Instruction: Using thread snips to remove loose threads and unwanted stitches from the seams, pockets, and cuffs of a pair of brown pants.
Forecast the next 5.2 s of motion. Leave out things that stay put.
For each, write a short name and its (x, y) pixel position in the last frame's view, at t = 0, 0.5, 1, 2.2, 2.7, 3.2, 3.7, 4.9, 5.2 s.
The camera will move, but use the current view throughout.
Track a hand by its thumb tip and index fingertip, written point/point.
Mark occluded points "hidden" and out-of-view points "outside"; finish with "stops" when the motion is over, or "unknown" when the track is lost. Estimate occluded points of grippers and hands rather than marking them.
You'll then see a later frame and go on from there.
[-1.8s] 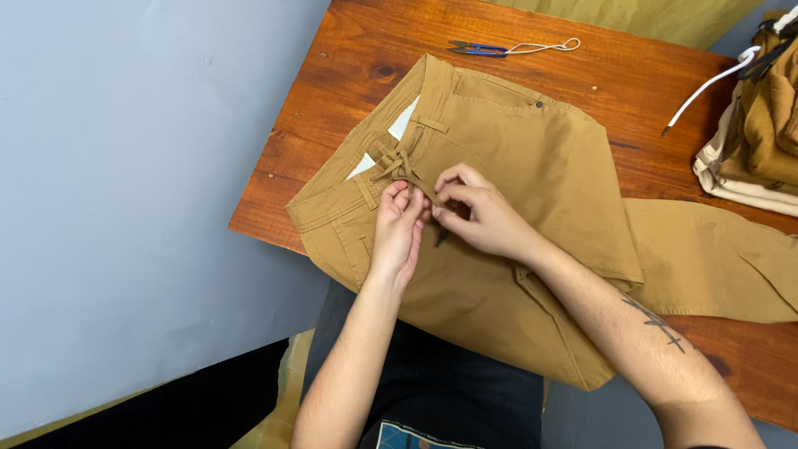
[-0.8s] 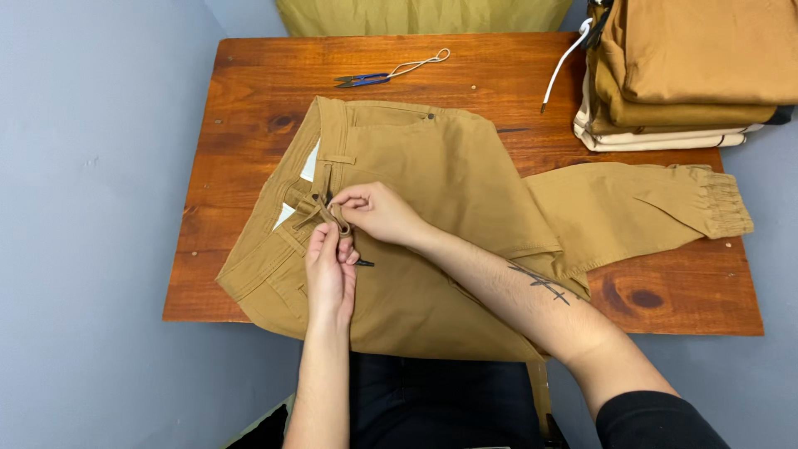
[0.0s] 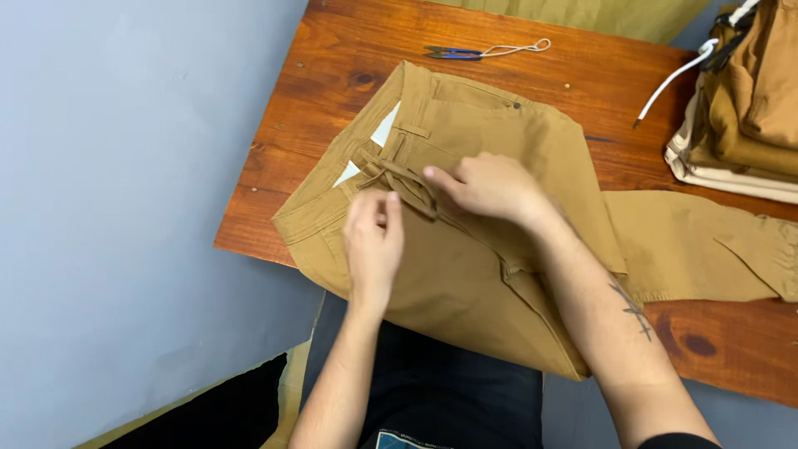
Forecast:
brown drawstring pants: (486, 243) (476, 235) (474, 233) (499, 213) (495, 260) (490, 257) (483, 246) (472, 244) (483, 242)
left hand: (391, 196)/(394, 201) (378, 185)/(378, 167) (381, 182)/(383, 167) (370, 201)/(390, 215) (416, 225)/(408, 193) (371, 181)/(396, 185) (368, 193)/(392, 200) (361, 199)/(372, 189) (367, 200)/(373, 184)
right hand: (426, 170)/(461, 204) (387, 181)/(389, 180) (397, 164)/(388, 154) (395, 225)/(399, 226) (380, 212)/(400, 212) (408, 210)/(407, 211) (384, 195)/(384, 174) (387, 138)/(407, 149) (408, 131)/(445, 131)

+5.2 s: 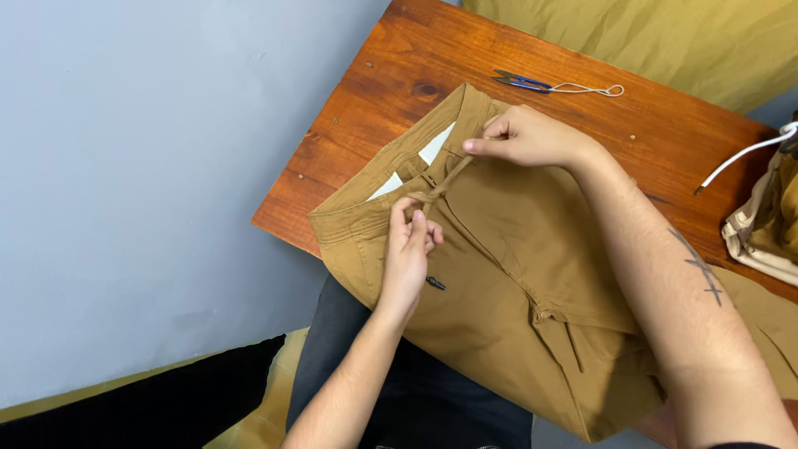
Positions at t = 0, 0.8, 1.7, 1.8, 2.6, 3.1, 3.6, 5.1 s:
left hand: (415, 214)/(424, 198) (393, 222)/(390, 232) (402, 207)/(387, 225) (396, 221)/(385, 240) (427, 187)/(426, 181) (432, 194)/(428, 188) (437, 207)/(426, 211) (415, 227)/(413, 229)
right hand: (471, 154)/(508, 162) (465, 153)/(478, 152) (441, 170)/(435, 181) (445, 166)/(440, 181) (433, 177)/(434, 183) (440, 193)/(430, 158) (441, 202)/(431, 201) (453, 160)/(449, 168)

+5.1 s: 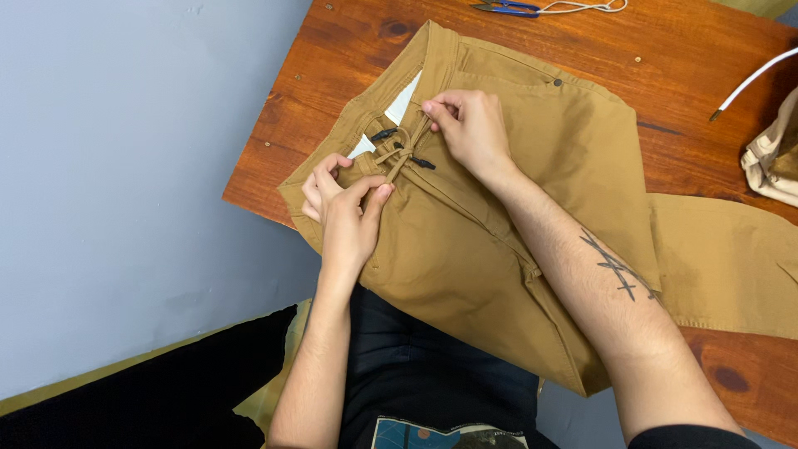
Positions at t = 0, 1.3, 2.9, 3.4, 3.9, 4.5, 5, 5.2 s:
brown drawstring pants: (517, 243) (516, 201) (487, 185) (496, 199) (495, 197) (503, 196) (515, 208) (526, 218)
black cloth: (162, 393) (162, 393) (162, 393) (162, 393) outside outside outside outside
left hand: (389, 187)/(388, 188) (373, 160)/(385, 141) unknown
right hand: (427, 106)/(423, 116) (381, 165)/(389, 136) (400, 176)/(420, 172) stops

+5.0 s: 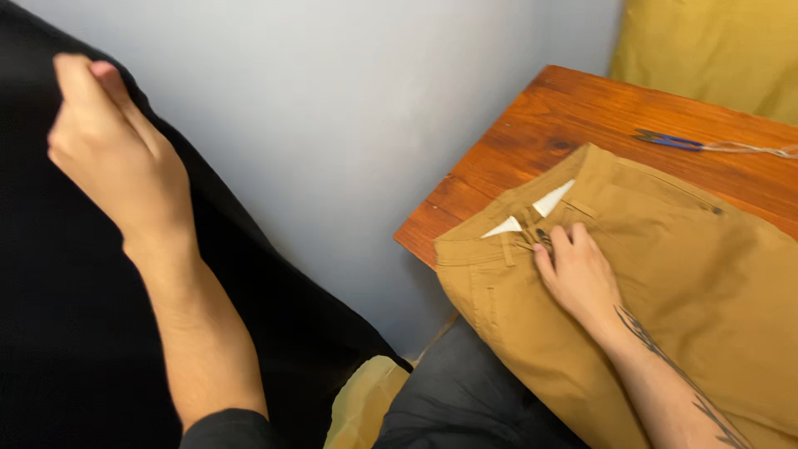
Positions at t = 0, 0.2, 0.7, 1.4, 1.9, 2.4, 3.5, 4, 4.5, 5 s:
brown drawstring pants: (648, 299) (659, 310) (672, 318) (685, 350) (682, 325) (649, 264) (624, 274) (626, 302) (625, 297) (635, 302)
black cloth: (112, 299) (163, 294) (359, 364) stops
left hand: (98, 70)/(112, 97) (111, 62)/(136, 100) (371, 205)/(355, 195) (613, 164)/(577, 150) (598, 129)/(604, 112) (516, 96)/(513, 85) (473, 289)/(472, 247) (431, 266)/(465, 230) (417, 258)/(455, 229) outside/(628, 424)
right hand: (538, 248)/(556, 252) (538, 245)/(556, 249) (551, 252)/(556, 236) outside outside outside outside unknown

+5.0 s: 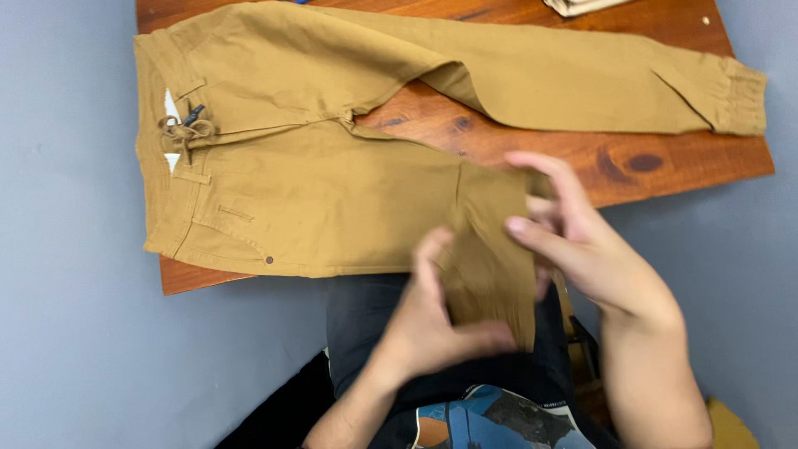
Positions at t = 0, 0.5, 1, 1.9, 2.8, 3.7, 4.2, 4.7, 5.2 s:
brown drawstring pants: (368, 150) (334, 148) (334, 133) (333, 136) (339, 136) (338, 135) (326, 138) (325, 124) (315, 126)
blue thread snips: (299, 3) (299, 3) (299, 3) (299, 3) hidden hidden hidden outside outside
left hand: (508, 341)/(446, 235) (404, 210)/(399, 155) (399, 195)/(383, 150) (366, 179)/(376, 166) (437, 207)/(426, 190) (330, 182)/(328, 152) (369, 214)/(368, 209) (346, 202)/(356, 200) (384, 212)/(350, 174)
right hand: (510, 226)/(504, 162) (389, 210)/(448, 101) (372, 186)/(371, 141) (408, 143)/(391, 148) (435, 184)/(428, 149) (415, 190)/(405, 174) (408, 213)/(400, 202) outside outside

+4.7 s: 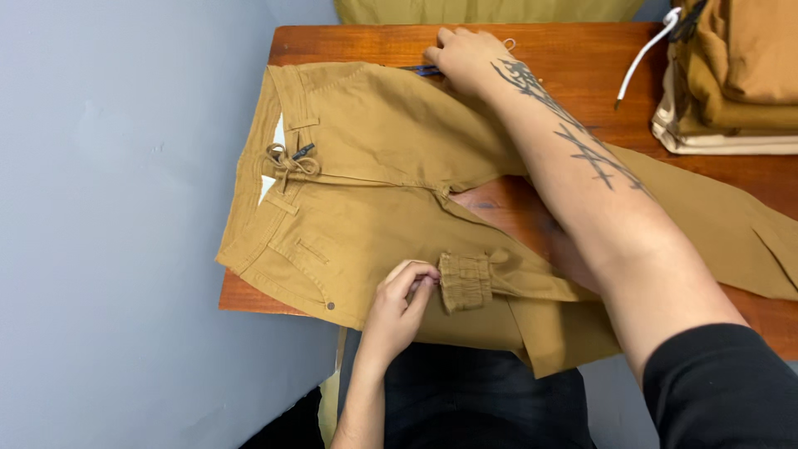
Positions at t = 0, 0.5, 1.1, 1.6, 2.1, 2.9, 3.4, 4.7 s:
brown drawstring pants: (430, 200) (420, 199) (430, 200) (446, 210) (447, 208) (461, 218) (454, 208) (440, 205)
blue thread snips: (426, 71) (442, 62) (535, 306) (576, 310) (582, 256) (565, 258) (579, 256) (539, 375)
left hand: (429, 278)/(438, 279) (465, 301)/(439, 252) (459, 279)/(453, 285) (513, 294)/(490, 262) (497, 294)/(496, 264) (483, 277)/(486, 275) (482, 278)/(486, 280) (484, 293)/(488, 295)
right hand: (430, 75)/(433, 63) (452, 76)/(451, 61) (502, 307)/(507, 279) (545, 284)/(542, 277) (540, 247)/(543, 252) (539, 257)/(541, 269) (545, 253)/(550, 263) (555, 350)/(521, 371)

